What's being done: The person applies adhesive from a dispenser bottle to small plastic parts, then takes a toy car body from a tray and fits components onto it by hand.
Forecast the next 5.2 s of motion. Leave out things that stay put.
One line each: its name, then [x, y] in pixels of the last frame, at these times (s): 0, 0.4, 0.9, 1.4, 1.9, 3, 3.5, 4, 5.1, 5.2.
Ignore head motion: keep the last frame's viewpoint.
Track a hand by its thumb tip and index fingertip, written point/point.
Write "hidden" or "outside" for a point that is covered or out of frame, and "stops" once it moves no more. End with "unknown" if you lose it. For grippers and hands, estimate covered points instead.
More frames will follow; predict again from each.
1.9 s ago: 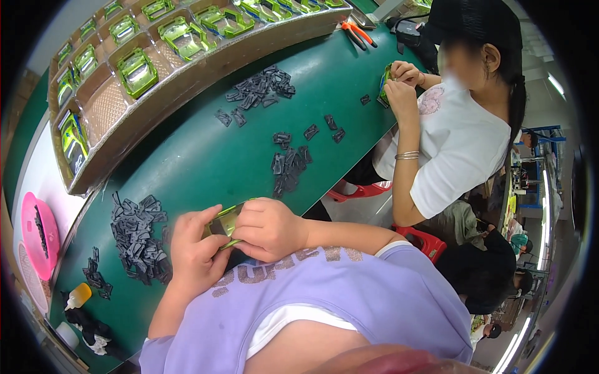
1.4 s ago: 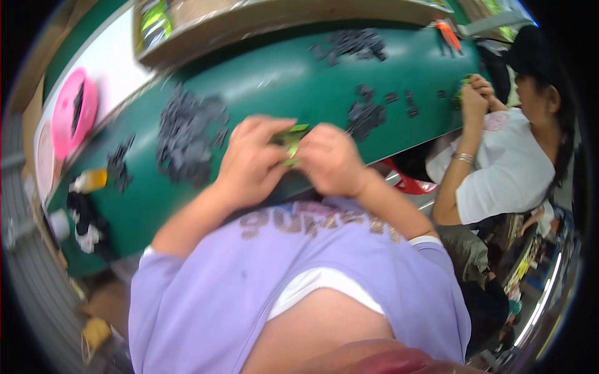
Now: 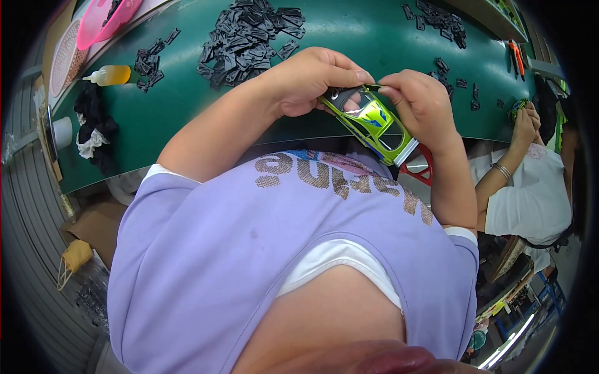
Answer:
green toy car body: [371, 122] [371, 124] [377, 123] [367, 59] [360, 54] [351, 51] [367, 60] [367, 64] stops
left hand: [363, 74]/[369, 82] [360, 72]/[368, 86] [370, 77]/[367, 89] [340, 26]/[337, 47] [345, 25]/[329, 48] [331, 17]/[313, 41] [339, 20]/[324, 44] [341, 25]/[331, 47] [338, 26]/[336, 43] [340, 27]/[337, 44]
right hand: [386, 94]/[382, 85] [390, 98]/[391, 90] [381, 89]/[383, 86] [381, 116]/[389, 103] [364, 102]/[369, 91] [348, 124]/[362, 124] [365, 82]/[344, 95] [356, 82]/[354, 105] [359, 88]/[362, 113] [356, 86]/[358, 111]

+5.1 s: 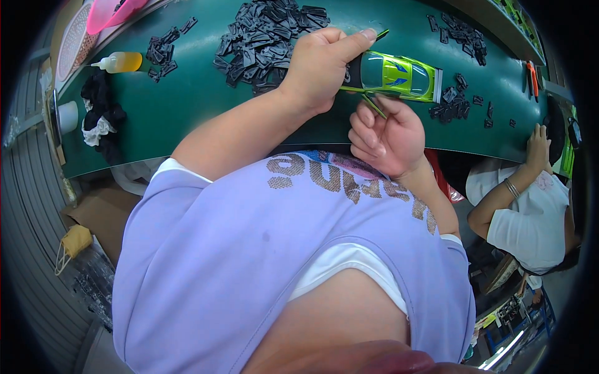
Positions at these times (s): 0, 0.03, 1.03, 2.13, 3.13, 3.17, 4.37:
green toy car body: [388, 76] [388, 77] [383, 74] [379, 75] [407, 52] [417, 39] hidden
left hand: [365, 32]/[361, 50] [367, 35]/[362, 52] [366, 36]/[360, 55] [351, 38]/[354, 59] [349, 19]/[351, 28] [348, 16]/[351, 19] [380, 55]/[374, 64]
right hand: [380, 98]/[380, 125] [377, 96]/[377, 122] [371, 102]/[377, 98] [372, 115]/[387, 95] [448, 58]/[448, 34] [461, 50]/[464, 27] outside

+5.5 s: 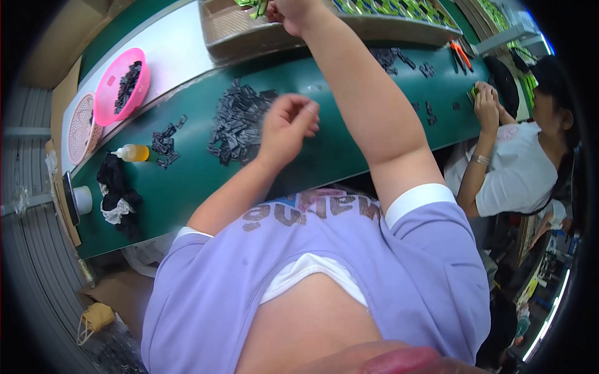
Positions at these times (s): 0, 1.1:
green toy car body: [253, 6] [318, 134]
left hand: [313, 108]/[310, 104] [312, 121]/[297, 97]
right hand: outside [413, 109]/[413, 99]

